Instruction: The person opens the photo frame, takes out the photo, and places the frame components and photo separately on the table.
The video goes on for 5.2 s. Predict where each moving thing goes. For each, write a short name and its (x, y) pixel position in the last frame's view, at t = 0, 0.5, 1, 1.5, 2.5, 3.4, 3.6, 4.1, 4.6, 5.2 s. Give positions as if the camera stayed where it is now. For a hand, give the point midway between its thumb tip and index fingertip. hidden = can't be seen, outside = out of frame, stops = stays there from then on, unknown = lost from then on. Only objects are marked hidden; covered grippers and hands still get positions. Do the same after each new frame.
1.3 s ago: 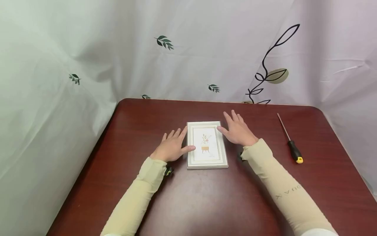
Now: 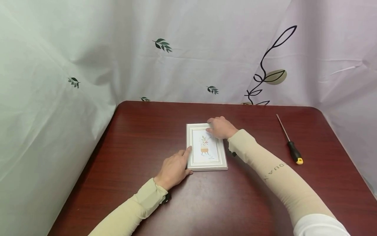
white photo frame: (206, 146) (205, 143) (204, 138) (204, 132) (208, 127) (209, 127) (210, 128) (211, 127) (211, 128) (213, 129)
left hand: (189, 161) (187, 156) (186, 149) (183, 141) (200, 141) (200, 144) (200, 144) (200, 146) (197, 148) (196, 147)
right hand: (205, 125) (206, 122) (208, 115) (212, 111) (213, 103) (213, 102) (213, 100) (217, 100) (221, 98) (224, 100)

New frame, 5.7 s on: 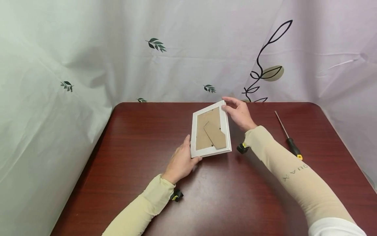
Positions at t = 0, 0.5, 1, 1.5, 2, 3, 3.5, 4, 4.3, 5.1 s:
white photo frame: (210, 130) (211, 131) (212, 133) (213, 136) stops
left hand: (192, 146) (191, 146) (191, 147) (193, 148) (194, 149) (201, 138) stops
right hand: (221, 102) (223, 106) (224, 110) (224, 116) (224, 118) (224, 118) (225, 118) (254, 115) (272, 120) (290, 140)

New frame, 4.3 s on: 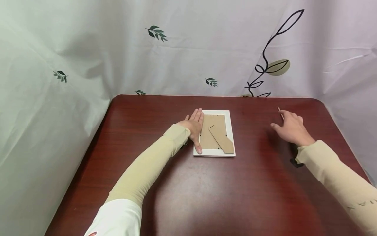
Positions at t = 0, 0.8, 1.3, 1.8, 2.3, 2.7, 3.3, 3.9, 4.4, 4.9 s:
screwdriver with black and yellow handle: (282, 116) (282, 116) (287, 132) (286, 128) (283, 123) (270, 123) (249, 129) (234, 139) stops
right hand: (276, 117) (293, 137) (297, 141) (297, 137) (290, 130) (274, 132) (251, 139) (238, 152) stops

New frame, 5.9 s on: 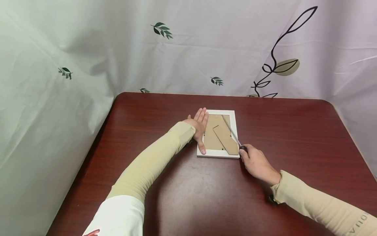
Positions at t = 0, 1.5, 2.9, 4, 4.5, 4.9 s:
screwdriver with black and yellow handle: (241, 146) (241, 145) (244, 142) (234, 153) (233, 151) (234, 145)
left hand: (204, 132) (204, 132) (204, 131) (209, 122) (206, 122) (203, 123)
right hand: (240, 151) (241, 151) (240, 149) (230, 162) (230, 159) (231, 151)

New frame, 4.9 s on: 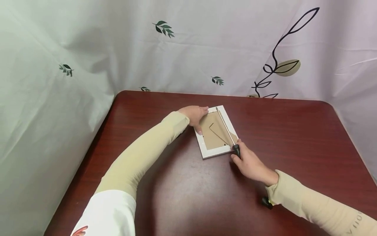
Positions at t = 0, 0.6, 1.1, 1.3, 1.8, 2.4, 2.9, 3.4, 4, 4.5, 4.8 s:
screwdriver with black and yellow handle: (234, 144) (236, 135) (236, 128) (235, 124) (233, 120) (240, 129) (245, 143) (245, 146) (243, 142) (243, 139) (241, 137)
left hand: (203, 122) (198, 130) (201, 132) (202, 134) (204, 140) (195, 129) (198, 129) stops
right hand: (232, 151) (235, 140) (236, 129) (236, 124) (234, 121) (239, 134) (242, 148) (245, 155) (241, 151) (242, 151) (239, 149)

